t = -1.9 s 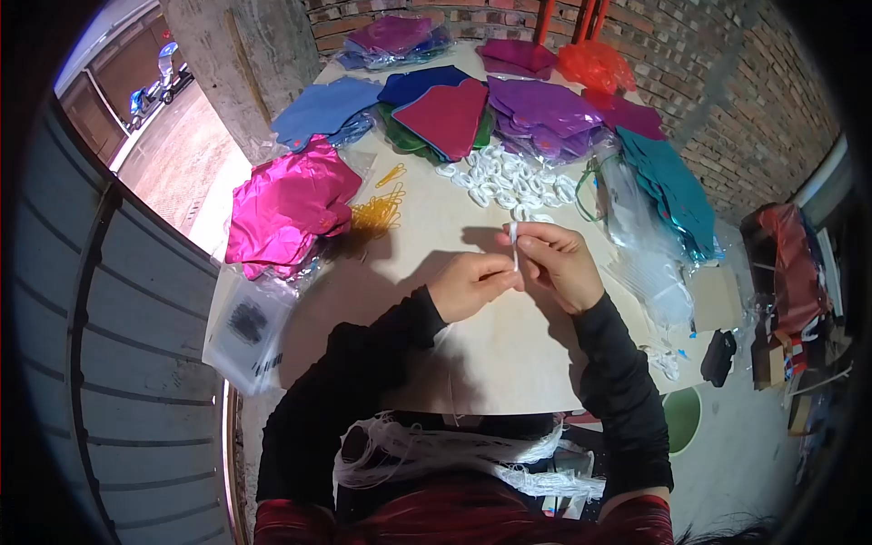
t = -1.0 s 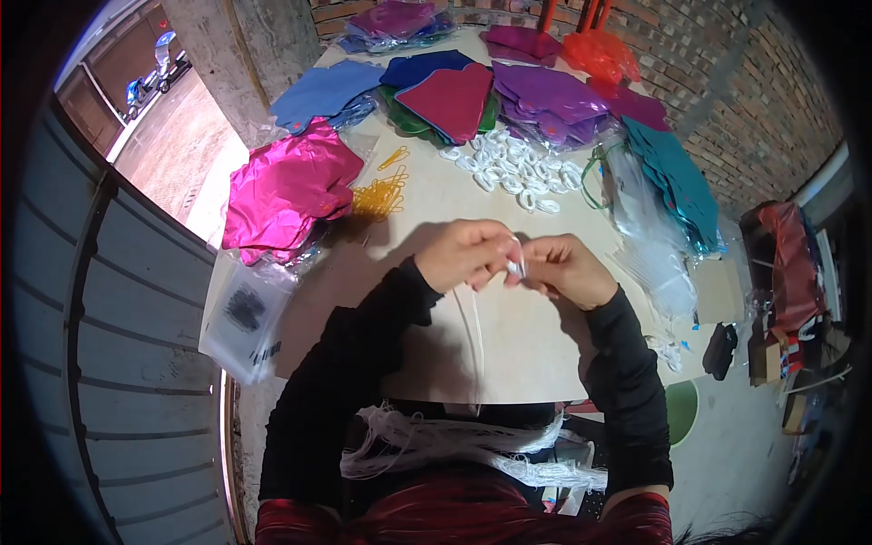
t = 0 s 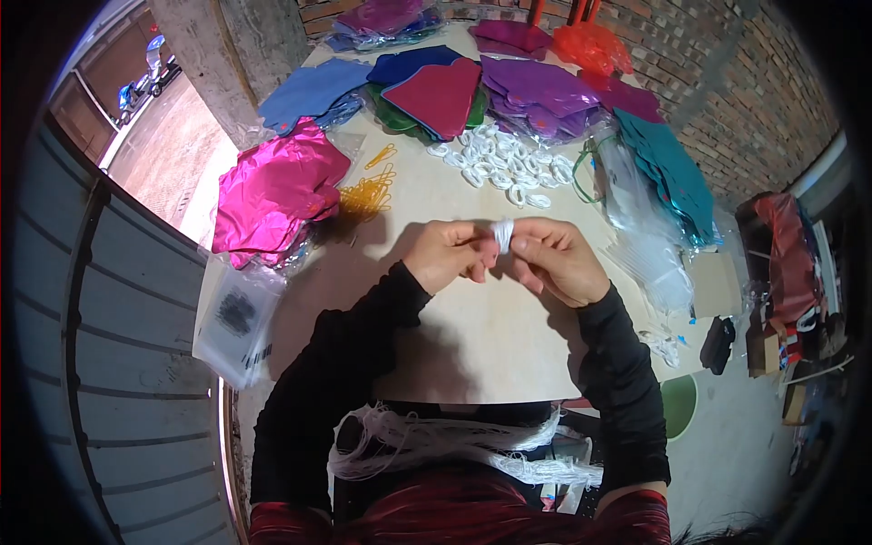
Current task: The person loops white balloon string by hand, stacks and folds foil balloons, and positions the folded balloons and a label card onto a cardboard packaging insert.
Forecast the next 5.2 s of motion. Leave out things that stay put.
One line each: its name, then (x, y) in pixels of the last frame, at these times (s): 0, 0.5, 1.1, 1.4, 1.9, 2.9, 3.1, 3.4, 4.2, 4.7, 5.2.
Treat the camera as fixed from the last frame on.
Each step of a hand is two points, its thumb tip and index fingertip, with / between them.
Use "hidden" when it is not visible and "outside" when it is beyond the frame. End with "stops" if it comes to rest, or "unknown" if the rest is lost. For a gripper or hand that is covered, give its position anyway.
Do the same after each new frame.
white balloon string: (503, 236) (501, 242) (507, 237) (507, 233) (491, 235) (494, 244) (539, 185) hidden hidden hidden hidden
left hand: (489, 242)/(495, 248) (490, 247)/(508, 225) (495, 247)/(504, 236) (502, 248)/(508, 236) (485, 234)/(489, 223) (487, 237)/(491, 231) (477, 226)/(475, 209) (463, 222)/(469, 209) (446, 363)/(458, 351) (362, 480)/(362, 466) (311, 478)/(309, 475)
right hand: (519, 238)/(496, 237) (509, 251)/(494, 245) (516, 241)/(505, 248) (520, 226)/(515, 228) (500, 246)/(504, 237) (503, 237)/(500, 236) (549, 188)/(547, 179) (587, 175)/(589, 153) (458, 444)/(460, 432) (401, 473)/(397, 453) (391, 468)/(389, 461)

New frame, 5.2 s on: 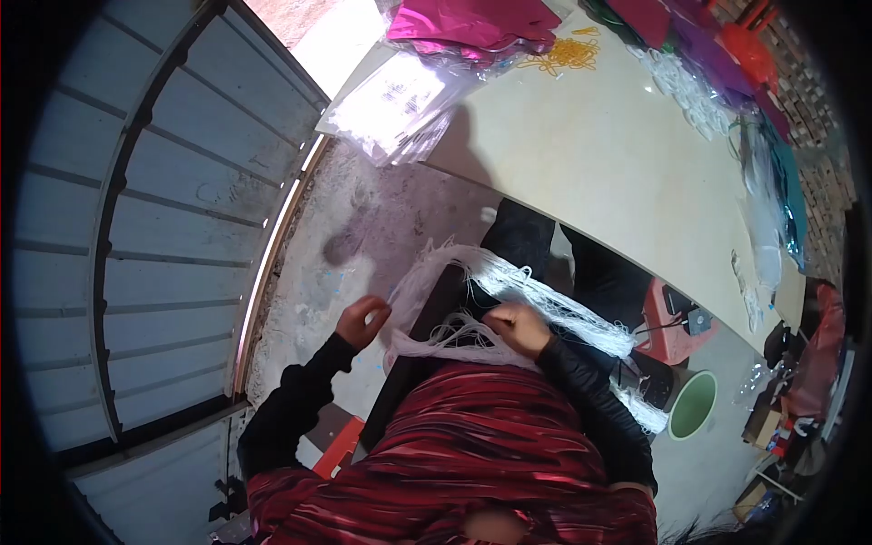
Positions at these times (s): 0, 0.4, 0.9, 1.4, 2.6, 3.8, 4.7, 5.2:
white balloon string: hidden hidden hidden hidden (466, 213) hidden (248, 189) (244, 175)
left hand: (386, 312)/(385, 308) (450, 259)/(454, 255) (440, 252)/(459, 236) (445, 239)/(458, 218) (445, 217)/(453, 189) (269, 179)/(277, 178) (165, 362)/(170, 362) unknown
right hand: (488, 323)/(487, 315) (463, 265)/(473, 270) (452, 229)/(462, 225) (468, 242)/(476, 238) (470, 212)/(468, 213) (355, 255)/(355, 223) (305, 33)/(327, 28) unknown

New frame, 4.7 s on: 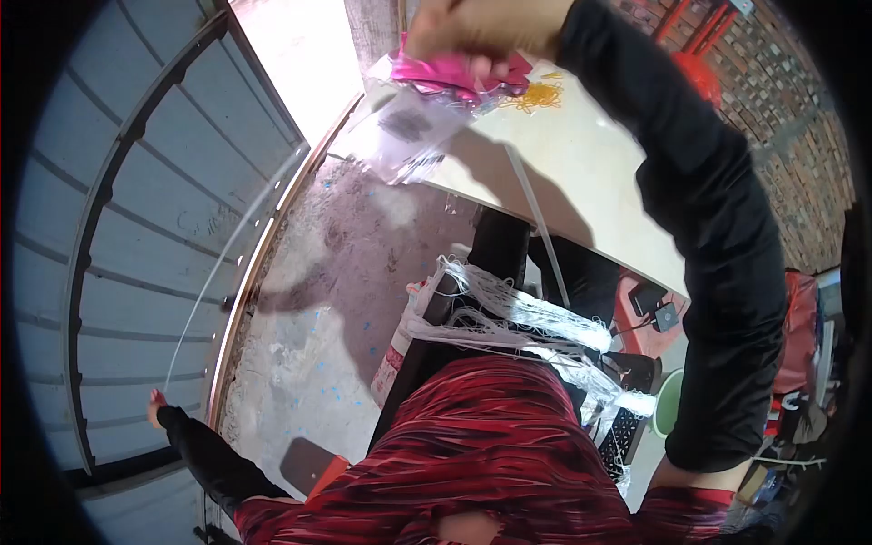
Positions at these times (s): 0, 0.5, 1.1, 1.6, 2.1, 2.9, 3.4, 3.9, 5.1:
white balloon string: (259, 202) (303, 164) (684, 26) (702, 112) (691, 143) (620, 145) (628, 143) (635, 145) (691, 153)

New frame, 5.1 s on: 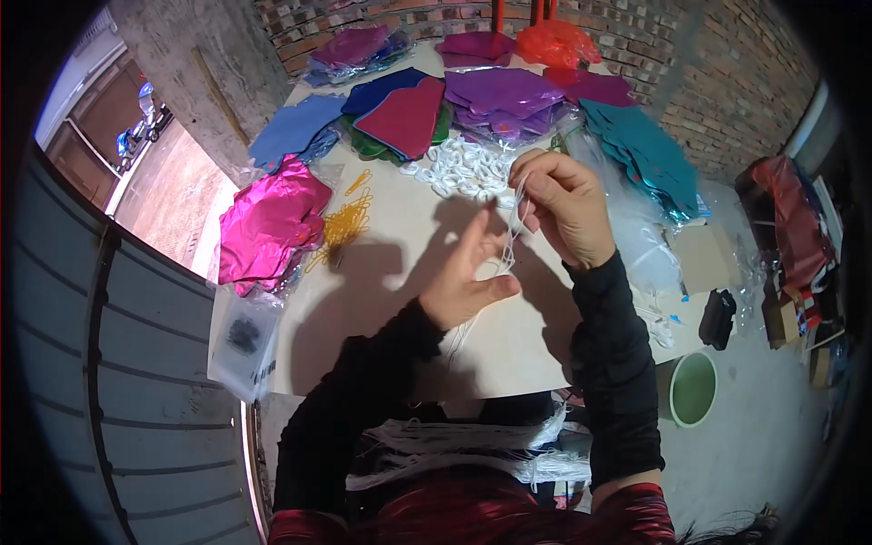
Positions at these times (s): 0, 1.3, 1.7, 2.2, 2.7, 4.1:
white balloon string: (514, 229) (462, 215) (436, 243) (517, 223) (449, 233) (467, 229)
left hand: (498, 271)/(488, 217) (449, 220)/(457, 234) (437, 244)/(441, 251) (516, 219)/(520, 227) (435, 217)/(447, 227) (445, 246)/(452, 248)
right hand: (532, 171)/(522, 173) (476, 207)/(474, 208) (444, 238)/(436, 233) (512, 172)/(497, 165) (459, 237)/(449, 246) (477, 227)/(470, 230)

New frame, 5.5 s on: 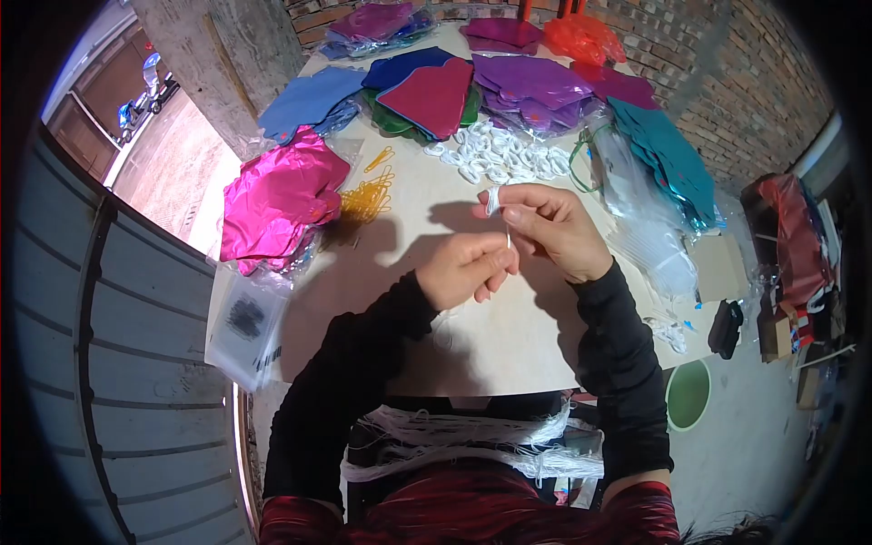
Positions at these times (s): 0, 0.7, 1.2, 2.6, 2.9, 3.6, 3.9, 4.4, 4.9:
white balloon string: (493, 203) (593, 164) (686, 163) (490, 194) (483, 194) (492, 214) (500, 195) (466, 200) (485, 221)
left hand: (503, 255)/(506, 266) (449, 203)/(460, 216) (254, 170)/(269, 161) (484, 236)/(490, 243) (473, 226)/(477, 232) (476, 225)/(484, 240) (483, 273)/(492, 286) (457, 202)/(472, 199) (474, 220)/(487, 207)
right hand: (505, 216)/(487, 219) (617, 160)/(601, 171) (700, 172)/(689, 174) (514, 231)/(488, 212) (504, 226)/(483, 205) (504, 219)/(484, 211) (514, 203)/(494, 193) (485, 230)/(475, 200) (494, 223)/(485, 230)

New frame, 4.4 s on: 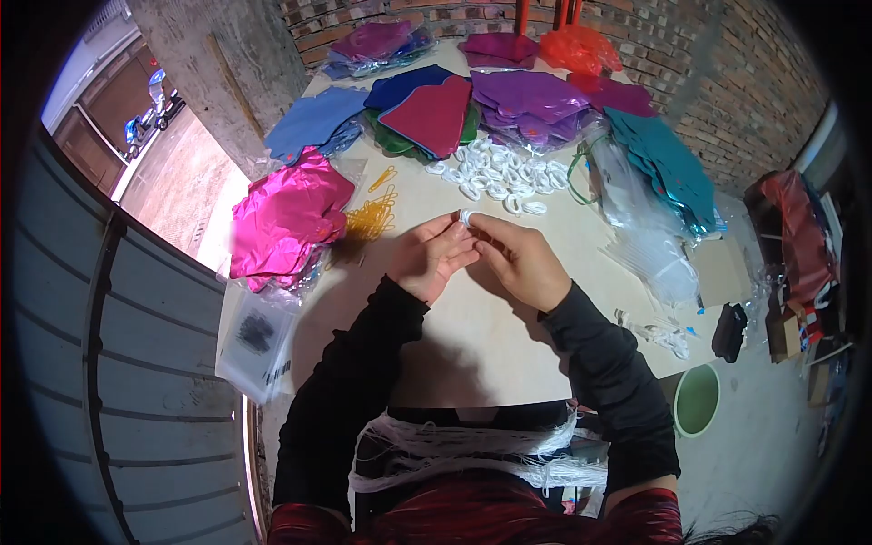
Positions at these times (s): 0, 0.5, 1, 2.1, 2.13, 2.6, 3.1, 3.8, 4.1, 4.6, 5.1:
white balloon string: (465, 218) (483, 238) (482, 249) hidden hidden (515, 199) hidden hidden hidden hidden hidden
left hand: (456, 220)/(472, 216) (472, 237)/(485, 224) (476, 248)/(472, 236) (459, 229)/(464, 251) (460, 229)/(463, 249) (464, 232)/(460, 215) (496, 269)/(495, 260) (645, 324)/(641, 326) (646, 322)/(638, 322) (549, 387)/(553, 353) (255, 398)/(254, 390)
right hand: (484, 246)/(473, 217) (491, 239)/(483, 246) (486, 260)/(479, 256) (476, 256)/(479, 252) (474, 256)/(477, 253) (529, 203)/(528, 197) (594, 175)/(596, 151) (663, 334)/(663, 323) (663, 334)/(663, 323) (580, 324)/(573, 307) (270, 250)/(273, 230)

